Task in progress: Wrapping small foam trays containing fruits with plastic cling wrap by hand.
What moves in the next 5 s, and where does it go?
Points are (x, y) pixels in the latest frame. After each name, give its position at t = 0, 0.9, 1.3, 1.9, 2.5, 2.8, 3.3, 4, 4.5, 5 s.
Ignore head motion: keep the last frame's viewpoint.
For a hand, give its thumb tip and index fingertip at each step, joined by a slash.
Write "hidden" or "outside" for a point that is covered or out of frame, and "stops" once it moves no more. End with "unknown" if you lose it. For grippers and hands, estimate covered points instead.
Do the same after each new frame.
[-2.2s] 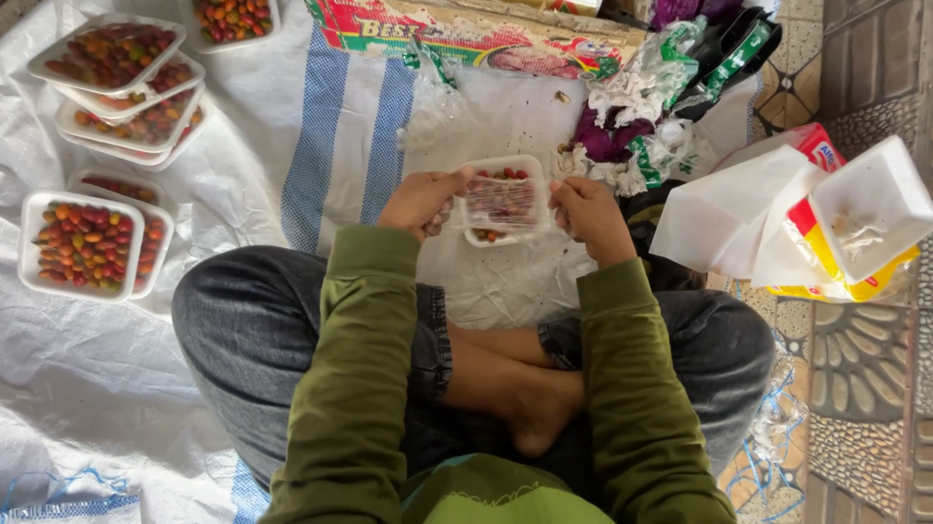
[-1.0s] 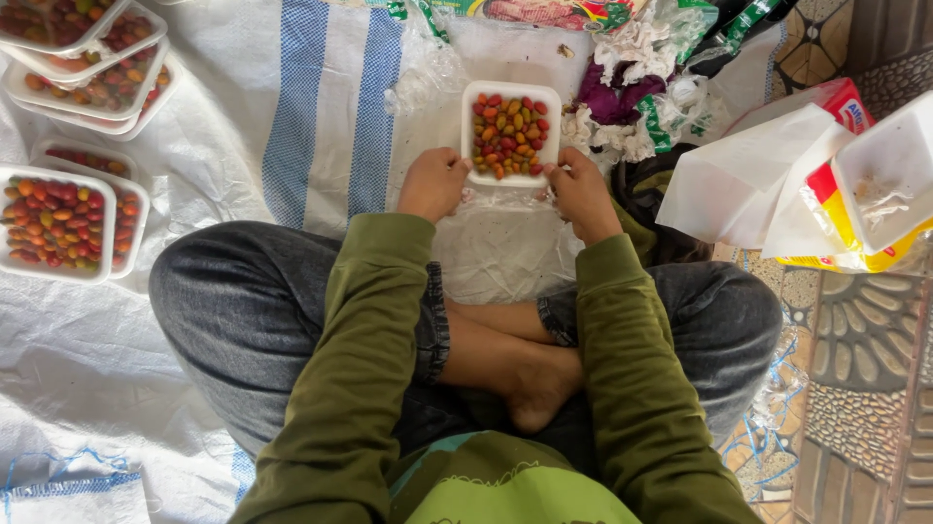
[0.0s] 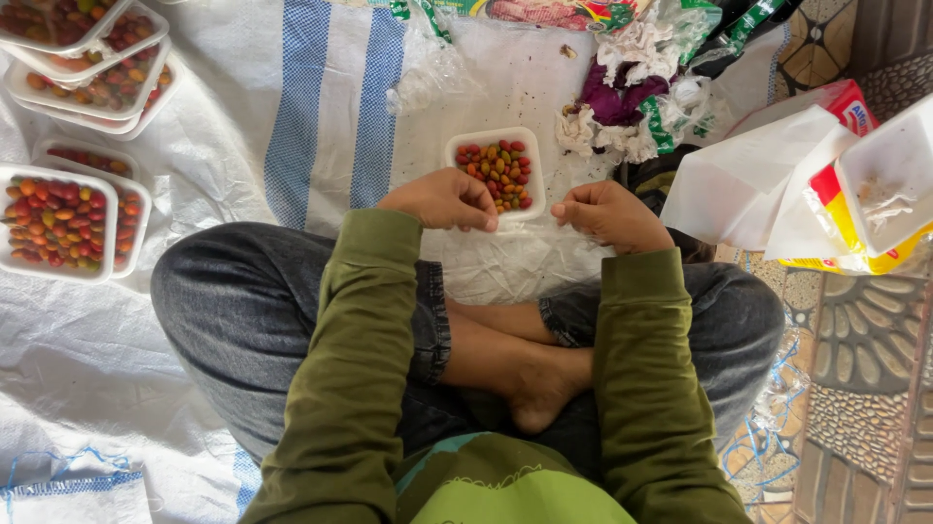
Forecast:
piece of clear cling wrap: (525, 227) (514, 177) (504, 183) (520, 178) (508, 178) (517, 160) (515, 155) (501, 152) (505, 172) (528, 163)
left hand: (491, 222)/(490, 220) (502, 165)/(504, 171) (507, 164)/(506, 175) (506, 212)/(506, 208) (507, 156)/(520, 172) (502, 142)/(518, 166) (500, 134)/(515, 168) (450, 99)/(472, 126) (517, 166)/(515, 163) (505, 172)/(505, 159)
right hand: (559, 207)/(562, 224) (599, 146)/(607, 135) (519, 179)/(523, 168) (572, 146)/(571, 152) (569, 134)/(554, 132) (550, 137)/(547, 149) (550, 130)/(538, 138) (579, 136)/(570, 146) (532, 157)/(530, 155) (583, 130)/(573, 140)

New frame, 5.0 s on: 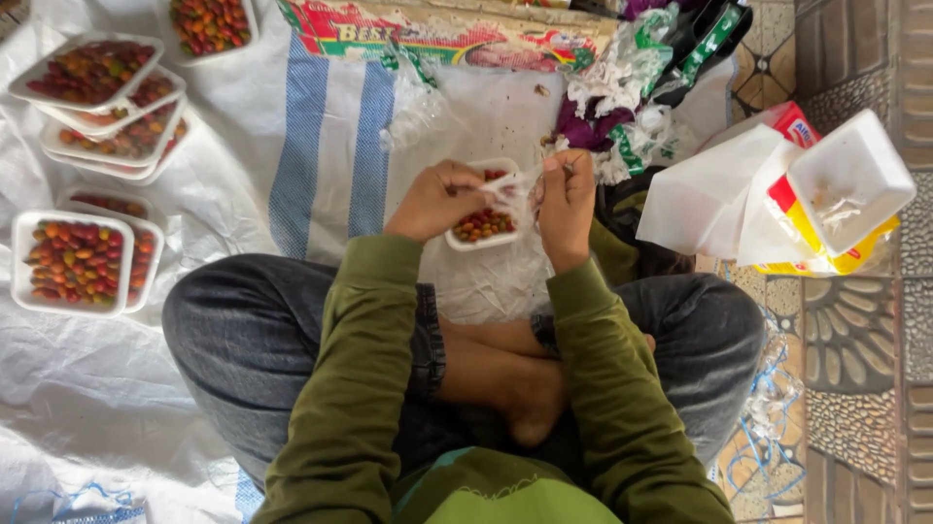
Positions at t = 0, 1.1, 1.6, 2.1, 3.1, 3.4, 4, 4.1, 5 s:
small square foam tray of fruits: (483, 205) (483, 205) (483, 205) (483, 205) (483, 205) (478, 198) (480, 206) (479, 207) (519, 163)
piece of clear cling wrap: (510, 191) (490, 182) (496, 178) (491, 183) (484, 177) (482, 182) (484, 188) (484, 188) (532, 145)
left hand: (490, 201)/(489, 189) (428, 134)/(440, 145) (450, 146)/(453, 154) (441, 153)/(449, 162) (428, 150)/(433, 162) (423, 148)/(429, 161) (428, 151)/(432, 167) (428, 149)/(433, 165) (447, 168)/(450, 188)
right hand: (559, 158)/(550, 168) (539, 166)/(519, 167) (570, 148)/(563, 167) (560, 142)/(550, 162) (534, 151)/(532, 160) (539, 152)/(535, 160) (537, 153)/(535, 158) (535, 153)/(534, 158) (574, 140)/(552, 147)

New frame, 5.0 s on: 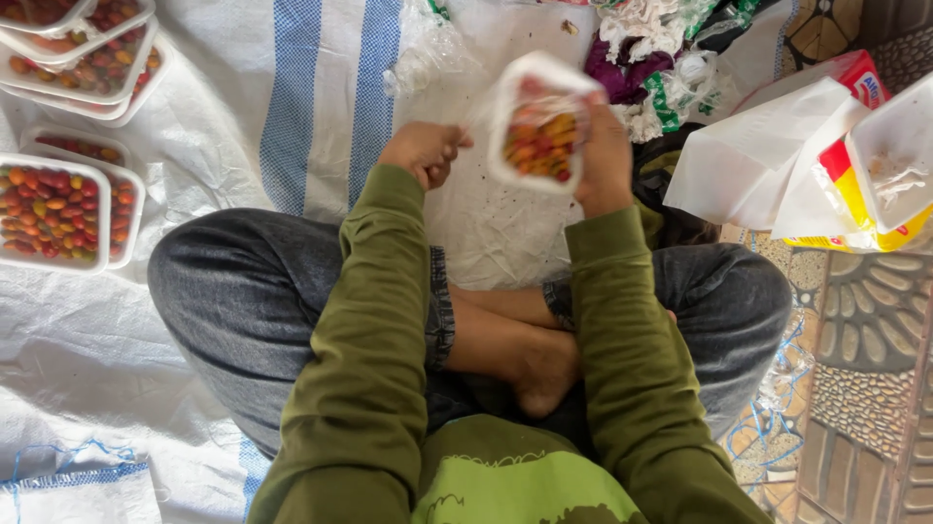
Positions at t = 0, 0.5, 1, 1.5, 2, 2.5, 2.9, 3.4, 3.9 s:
small square foam tray of fruits: (544, 125) (571, 129) (514, 156) (500, 156) stops
piece of clear cling wrap: (555, 105) (615, 112) hidden hidden hidden hidden hidden hidden hidden
red and yellow tissue pack: (819, 157) (819, 157) (819, 157) (819, 157) (819, 157) (836, 183) (866, 286) (921, 317) (921, 317)
rectangular white foam tray with crumpled scrap: (897, 154) (897, 154) (897, 154) (897, 154) (897, 154) (910, 172) outside outside outside
left hand: (461, 128)/(463, 151) (450, 110)/(465, 130) (470, 130)/(475, 129) (469, 117)/(472, 109) (655, 121)/(652, 96) (766, 183)/(859, 82) (805, 253)/(895, 196) (852, 108)/(868, 94) (823, 107)/(834, 113)
right hand: (602, 100)/(577, 108) (621, 112)/(600, 115) (564, 129)/(564, 126) (617, 151)/(611, 145) (559, 226)/(562, 231) (579, 235)/(578, 232) (639, 311)/(632, 305) (695, 261)/(681, 254) (768, 182)/(748, 173)

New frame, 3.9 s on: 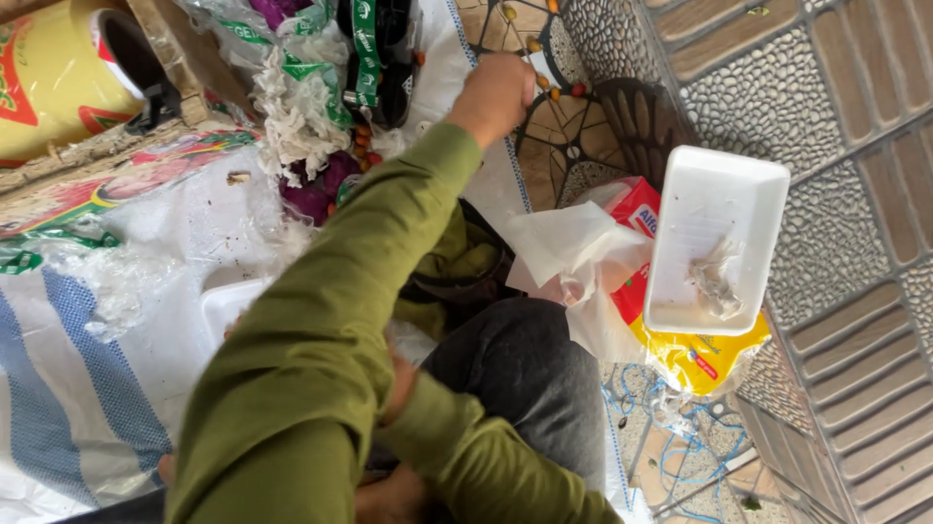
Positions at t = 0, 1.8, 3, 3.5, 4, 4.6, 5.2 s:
handful of small red and orange fruits: hidden (564, 166) (576, 161) (579, 162) (578, 162) (539, 162) (538, 162)
right hand: (427, 253)/(416, 247) (593, 148)/(583, 133) (608, 146)/(601, 134) (610, 148)/(603, 135) (616, 154)/(600, 125) (572, 144)/(559, 129) (559, 140)/(547, 135)

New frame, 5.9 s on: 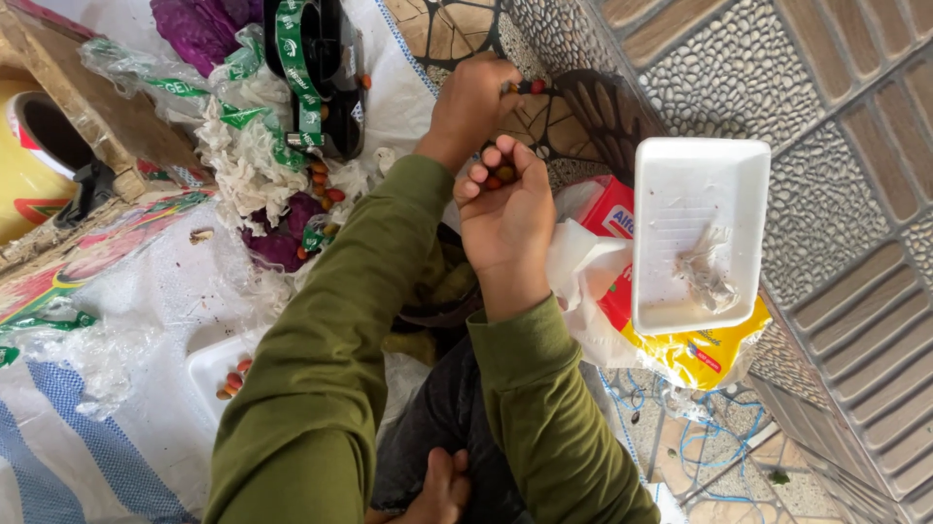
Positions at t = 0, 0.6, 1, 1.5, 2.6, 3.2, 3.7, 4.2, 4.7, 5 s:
handful of small red and orange fruits: (500, 173) (505, 172) (511, 169) (514, 168) (514, 169) hidden hidden (257, 415) hidden hidden
left hand: (518, 99)/(512, 83) (515, 78)/(498, 70) (532, 91)/(533, 80) (520, 91)/(507, 72) (504, 87)/(499, 80) (453, 125)/(463, 144) (305, 372)/(357, 336) (153, 448)/(146, 443) (179, 438)/(179, 428) (169, 448)/(165, 436)
right hand: (521, 147)/(508, 139) (528, 146)/(514, 139) (534, 145)/(522, 138) (540, 141)/(531, 131) (539, 140)/(529, 126) (498, 144)/(475, 143) (396, 227)/(383, 214) (224, 400)/(223, 407) (216, 427)/(225, 405) (239, 354)/(229, 355)

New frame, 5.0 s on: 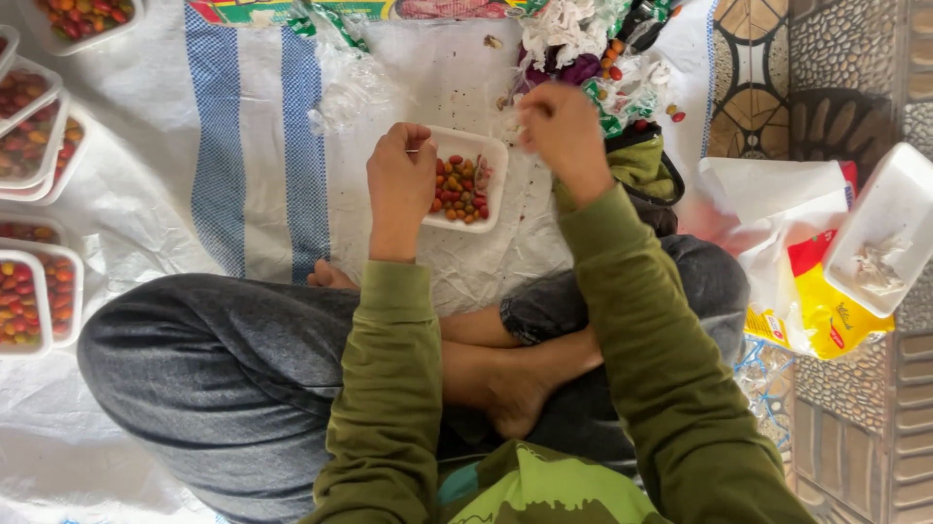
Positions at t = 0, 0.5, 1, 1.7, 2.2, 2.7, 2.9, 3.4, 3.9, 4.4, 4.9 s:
left hand: (427, 148)/(425, 137) (442, 133)/(445, 125) (512, 105)/(520, 94) (517, 114)/(523, 108) (675, 3)/outside outside outside (626, 33)/(629, 39) (615, 54)/(613, 53) (617, 40)/(616, 45) (622, 50)/(627, 47)
right hand: (533, 117)/(518, 113) (549, 100)/(546, 92) (529, 102)/(530, 94) (693, 28)/(708, 2) (676, 15)/(687, 2) (696, 22)/(697, 4) (678, 7)/(677, 5) (666, 33)/(667, 28) (666, 63)/(661, 62) (622, 88)/(628, 76) (753, 46)/(739, 37)

